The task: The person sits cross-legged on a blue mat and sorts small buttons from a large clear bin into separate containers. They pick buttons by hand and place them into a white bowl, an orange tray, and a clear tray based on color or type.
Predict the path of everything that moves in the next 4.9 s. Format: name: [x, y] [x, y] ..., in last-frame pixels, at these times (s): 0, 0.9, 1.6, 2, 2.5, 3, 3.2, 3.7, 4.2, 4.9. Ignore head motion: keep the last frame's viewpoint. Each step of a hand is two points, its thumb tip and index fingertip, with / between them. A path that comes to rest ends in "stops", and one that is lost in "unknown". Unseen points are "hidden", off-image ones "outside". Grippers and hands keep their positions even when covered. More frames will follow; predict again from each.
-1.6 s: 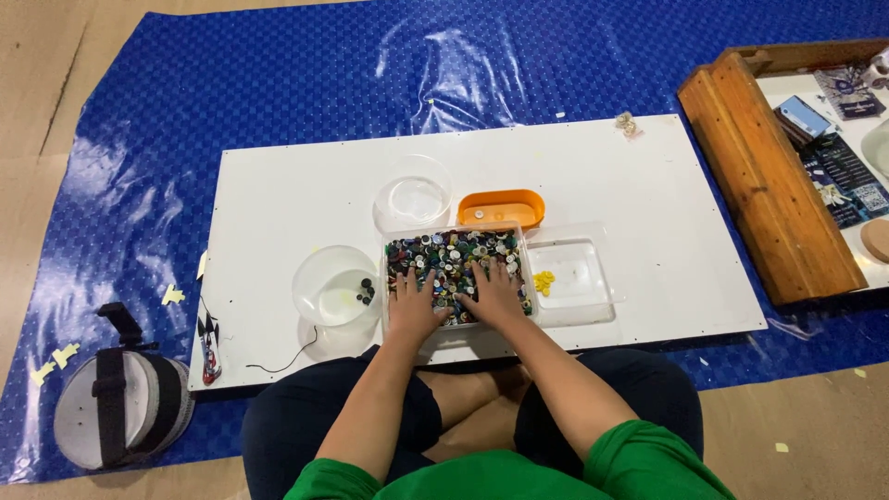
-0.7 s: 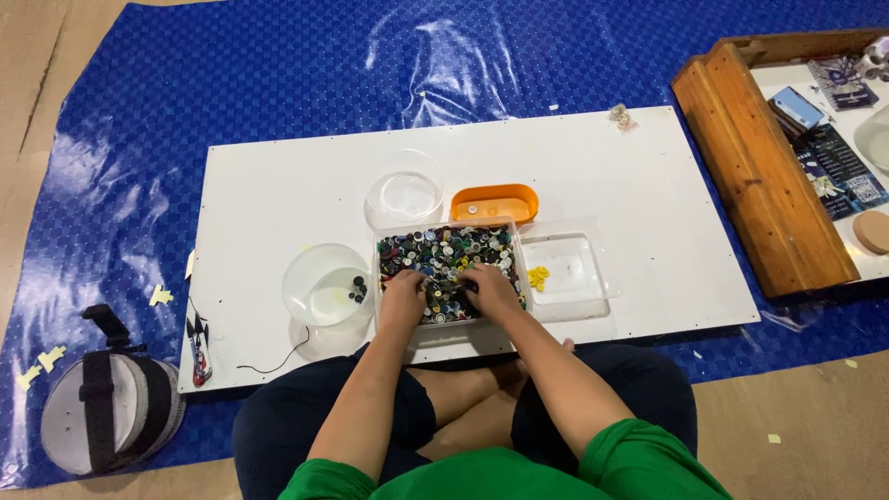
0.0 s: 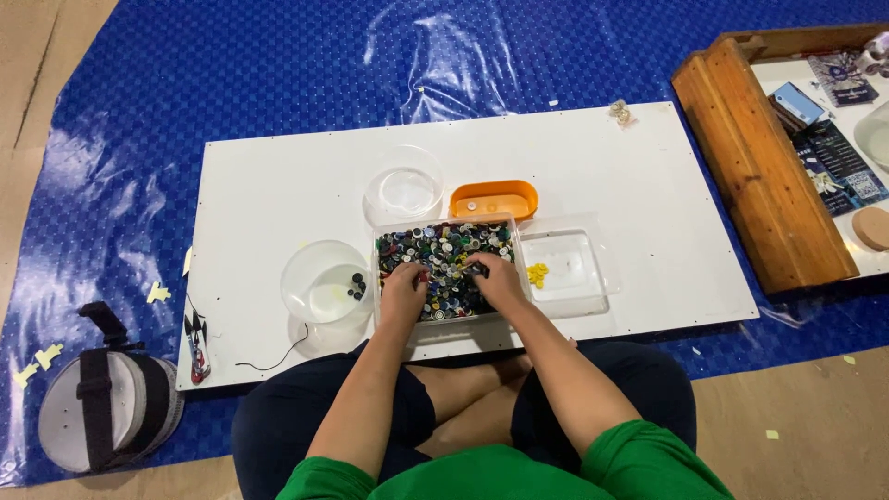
small green button: hidden hidden hidden hidden hidden hidden hidden hidden [462, 254] [441, 197]
left hand: [422, 278]/[429, 271] [436, 292]/[421, 269] [440, 300]/[432, 270] [432, 292]/[433, 281] [431, 289]/[430, 287] [433, 290]/[431, 288] [431, 288]/[430, 288] [441, 295]/[441, 271] [439, 295]/[441, 281] [431, 269]/[439, 266]
right hand: [477, 273]/[465, 263] [464, 289]/[472, 261] [457, 294]/[435, 267] [466, 280]/[453, 266] [470, 276]/[455, 266] [458, 268]/[454, 257] [458, 268]/[458, 267] [460, 276]/[457, 273] [467, 255]/[463, 253] [449, 201]/[443, 199]

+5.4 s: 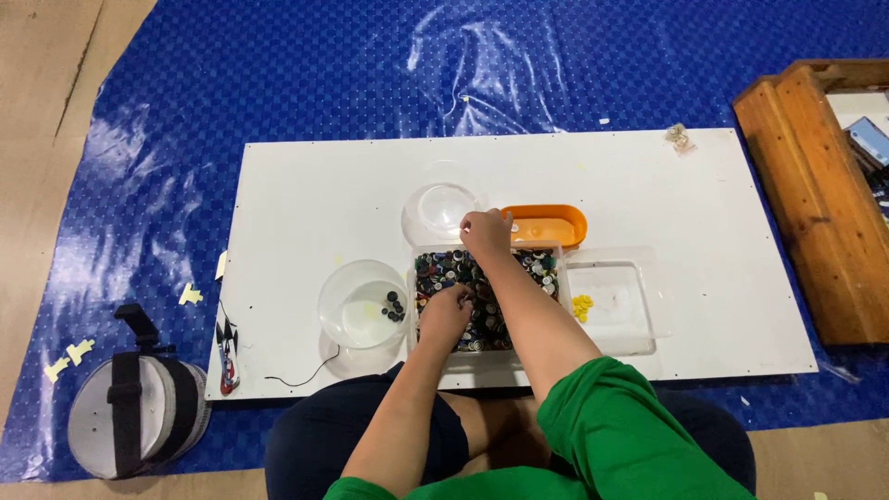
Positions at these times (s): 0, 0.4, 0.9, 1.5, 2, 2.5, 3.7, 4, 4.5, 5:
small black button: hidden hidden hidden hidden hidden hidden [429, 287] [396, 273] [375, 285] [380, 290]
left hand: [470, 306]/[472, 297] [464, 298]/[468, 292] [469, 307]/[467, 296] [476, 324]/[469, 298] [469, 317]/[470, 296] [472, 312]/[469, 307] [437, 292]/[434, 289] [398, 281]/[392, 280] [381, 297]/[376, 296] [389, 296]/[387, 297]
right hand: [465, 228]/[464, 229] [467, 235]/[460, 235] [471, 267]/[465, 249] [509, 316]/[502, 297] [489, 310]/[484, 290] [482, 313]/[475, 296] [472, 329]/[470, 298] stops

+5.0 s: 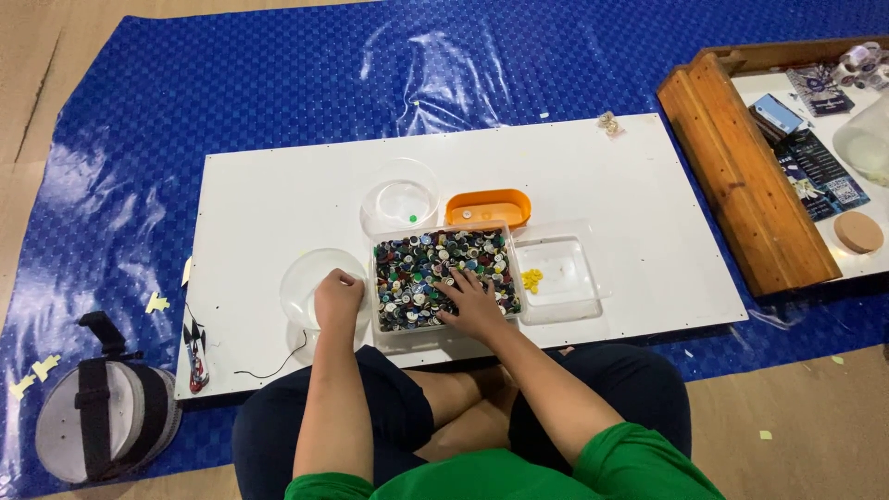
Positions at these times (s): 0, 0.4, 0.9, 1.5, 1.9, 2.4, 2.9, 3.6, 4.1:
left hand: [358, 288]/[356, 289] [361, 276]/[356, 284] [437, 308]/[439, 284] [421, 301]/[424, 285] [416, 299]/[425, 276] [407, 291]/[417, 277] [401, 298]/[409, 284] [414, 295]/[415, 290] [426, 291]/[421, 288]
right hand: [439, 313]/[435, 286] [438, 315]/[437, 286] [444, 307]/[448, 281] [466, 290]/[457, 279] [445, 300]/[438, 281] [437, 312]/[427, 295] [437, 307]/[428, 289] [445, 256]/[447, 247] [435, 260]/[442, 255]

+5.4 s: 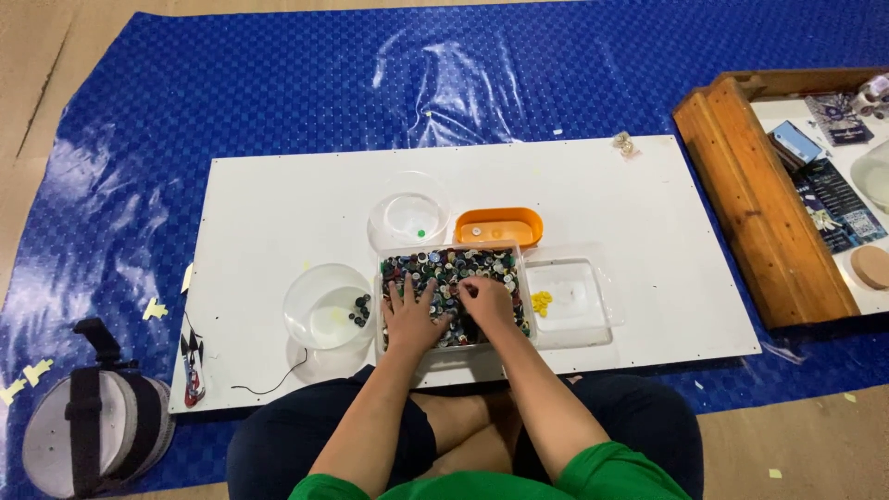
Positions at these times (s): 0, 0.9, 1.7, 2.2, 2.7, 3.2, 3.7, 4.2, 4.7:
small white button: [463, 285] [491, 232] stops
left hand: [447, 316]/[432, 282] [450, 321]/[435, 285] [434, 315]/[437, 297] [425, 305]/[434, 294] [428, 311]/[440, 291] [429, 305]/[432, 290] [432, 307]/[427, 306] [446, 312]/[438, 294] [446, 313]/[439, 294]
right hand: [463, 286]/[461, 285] [494, 234]/[491, 227] [496, 259]/[489, 260] [477, 323]/[483, 299] [465, 316]/[473, 293] [465, 297]/[458, 286] [478, 299]/[490, 270] [475, 291]/[470, 275] [473, 286]/[472, 283]

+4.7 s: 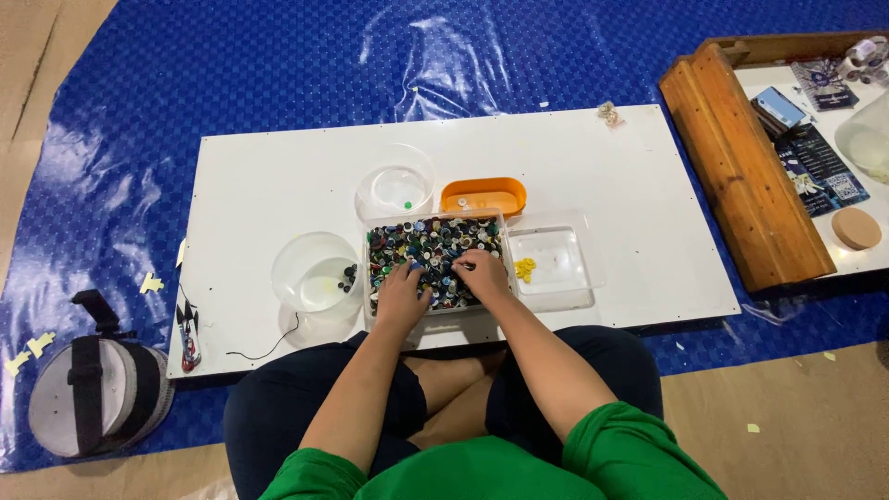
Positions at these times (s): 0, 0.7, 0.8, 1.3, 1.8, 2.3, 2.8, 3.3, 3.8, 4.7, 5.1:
small yellow button: [454, 265] [455, 270] [455, 271] [462, 272] [457, 278] [531, 238] [531, 266] hidden hidden hidden hidden
left hand: [430, 290]/[424, 272] [430, 296]/[425, 273] [429, 296]/[426, 273] [432, 296]/[427, 275] [427, 294]/[428, 280] [430, 291]/[436, 282] [420, 283]/[422, 276] [424, 288]/[419, 254] [435, 295]/[414, 267] [419, 292]/[422, 279] [416, 291]/[426, 283]
right hand: [456, 262]/[455, 261] [459, 268]/[456, 266] [459, 272]/[457, 268] [463, 274]/[461, 269] [459, 280]/[455, 276] [533, 247]/[531, 238] [534, 274]/[530, 267] [507, 249]/[498, 243] [460, 284]/[478, 256] [454, 299]/[439, 277] [465, 286]/[455, 275]

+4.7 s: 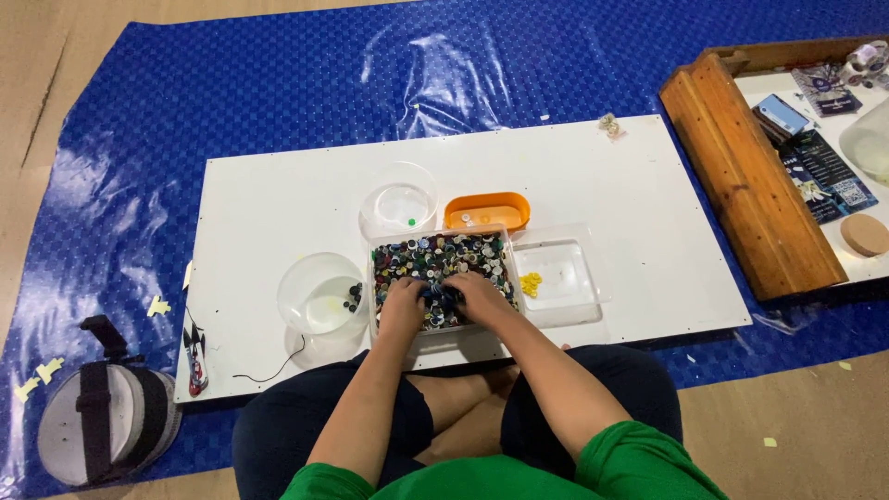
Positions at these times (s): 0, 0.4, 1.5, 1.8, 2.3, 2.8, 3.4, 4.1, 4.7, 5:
left hand: [422, 298]/[425, 286] [419, 298]/[428, 290] [433, 303]/[438, 290] [446, 299]/[444, 285] [449, 303]/[449, 290] [432, 298]/[436, 284] [443, 295]/[445, 286] [434, 293]/[436, 287] [443, 301]/[441, 298] [448, 299]/[443, 298]
right hand: [457, 304]/[441, 284] [467, 292]/[457, 281] [474, 280]/[471, 276] [464, 289]/[458, 282] [470, 279]/[462, 270] stops

